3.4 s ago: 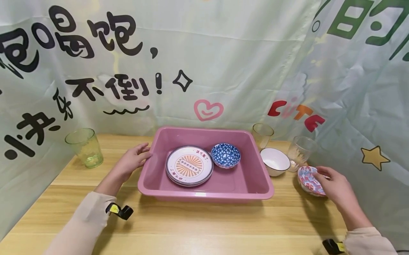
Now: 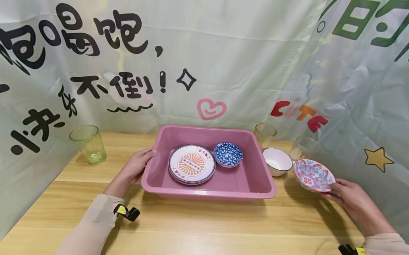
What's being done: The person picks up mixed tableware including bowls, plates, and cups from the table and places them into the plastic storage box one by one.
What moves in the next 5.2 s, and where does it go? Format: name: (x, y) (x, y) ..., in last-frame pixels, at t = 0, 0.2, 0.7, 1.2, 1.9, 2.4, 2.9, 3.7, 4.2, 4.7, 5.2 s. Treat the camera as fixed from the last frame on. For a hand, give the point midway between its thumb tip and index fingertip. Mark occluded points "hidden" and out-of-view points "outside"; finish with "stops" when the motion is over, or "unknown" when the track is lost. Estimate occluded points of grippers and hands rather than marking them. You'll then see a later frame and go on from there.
pink and blue floral bowl: (314, 176) (312, 172) (301, 164) (291, 158) (268, 151) (259, 150) (248, 149) (239, 141) (234, 139) (232, 140) (230, 143)
left hand: (159, 150) (159, 150) (159, 148) (160, 139) (196, 130) (218, 136) (232, 140) (229, 136) (226, 133) (225, 133) (222, 138)
right hand: (337, 182) (334, 178) (322, 169) (311, 159) (287, 150) (276, 149) (266, 148) (256, 140) (250, 139) (248, 141) (245, 146)

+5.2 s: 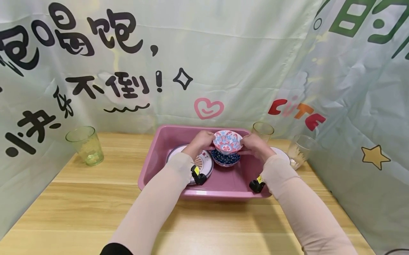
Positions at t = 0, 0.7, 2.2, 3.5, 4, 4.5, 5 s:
pink and blue floral bowl: (228, 142) (227, 147) (226, 152) stops
left hand: (219, 137) (218, 143) (217, 148) (210, 139) (201, 134) (185, 131) (165, 135)
right hand: (243, 145) (243, 150) (243, 154) (249, 149) (252, 142) (263, 138) (283, 144)

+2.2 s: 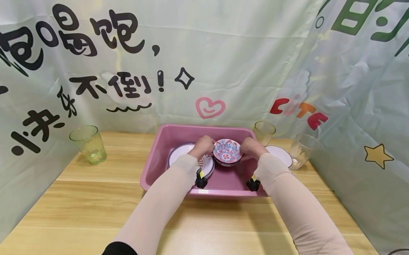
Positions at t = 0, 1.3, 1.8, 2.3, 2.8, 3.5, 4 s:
left hand: (218, 148) (211, 138) (202, 134) (187, 130) (167, 134) (157, 144) (159, 148)
right hand: (244, 154) (250, 148) (253, 141) (265, 138) (285, 143) (300, 157) (294, 161)

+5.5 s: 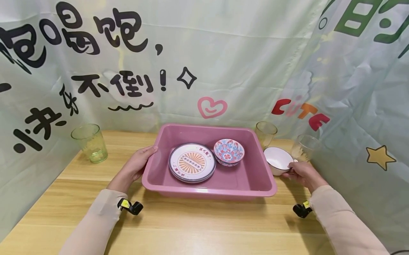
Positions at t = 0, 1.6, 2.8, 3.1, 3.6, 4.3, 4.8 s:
white bowl with dark rim: (279, 161) (287, 156) (275, 142) (267, 138) (254, 136) (242, 136) (237, 136)
left hand: (162, 147) (161, 146) (174, 130) (193, 126) (217, 123) (232, 126) (229, 127)
right hand: (292, 169) (303, 160) (291, 143) (283, 139) (268, 136) (257, 138) (251, 138)

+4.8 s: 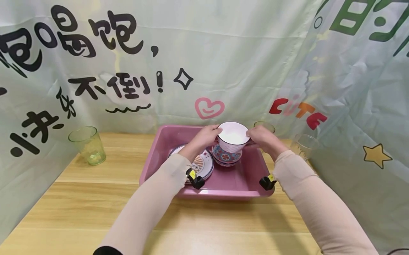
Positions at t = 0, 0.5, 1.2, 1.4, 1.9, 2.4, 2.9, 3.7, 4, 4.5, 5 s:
white bowl with dark rim: (233, 137) (231, 139) (228, 144) (228, 145) (227, 147) stops
left hand: (226, 127) (224, 131) (219, 138) (219, 137) (219, 139) (219, 140) (219, 139) (218, 142) (217, 140) (211, 135) (197, 132)
right hand: (249, 138) (246, 138) (245, 145) (245, 147) (245, 149) (246, 150) (244, 149) (243, 150) (245, 149) (249, 144) (256, 141)

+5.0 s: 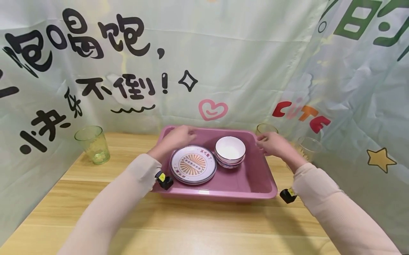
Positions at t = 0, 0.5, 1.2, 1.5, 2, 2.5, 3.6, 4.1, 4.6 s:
left hand: (200, 133) (179, 131) (146, 132) (131, 135) (108, 142) (88, 148) (87, 141) (91, 140) (95, 136)
right hand: (259, 143) (269, 147) (270, 155) (271, 159) stops

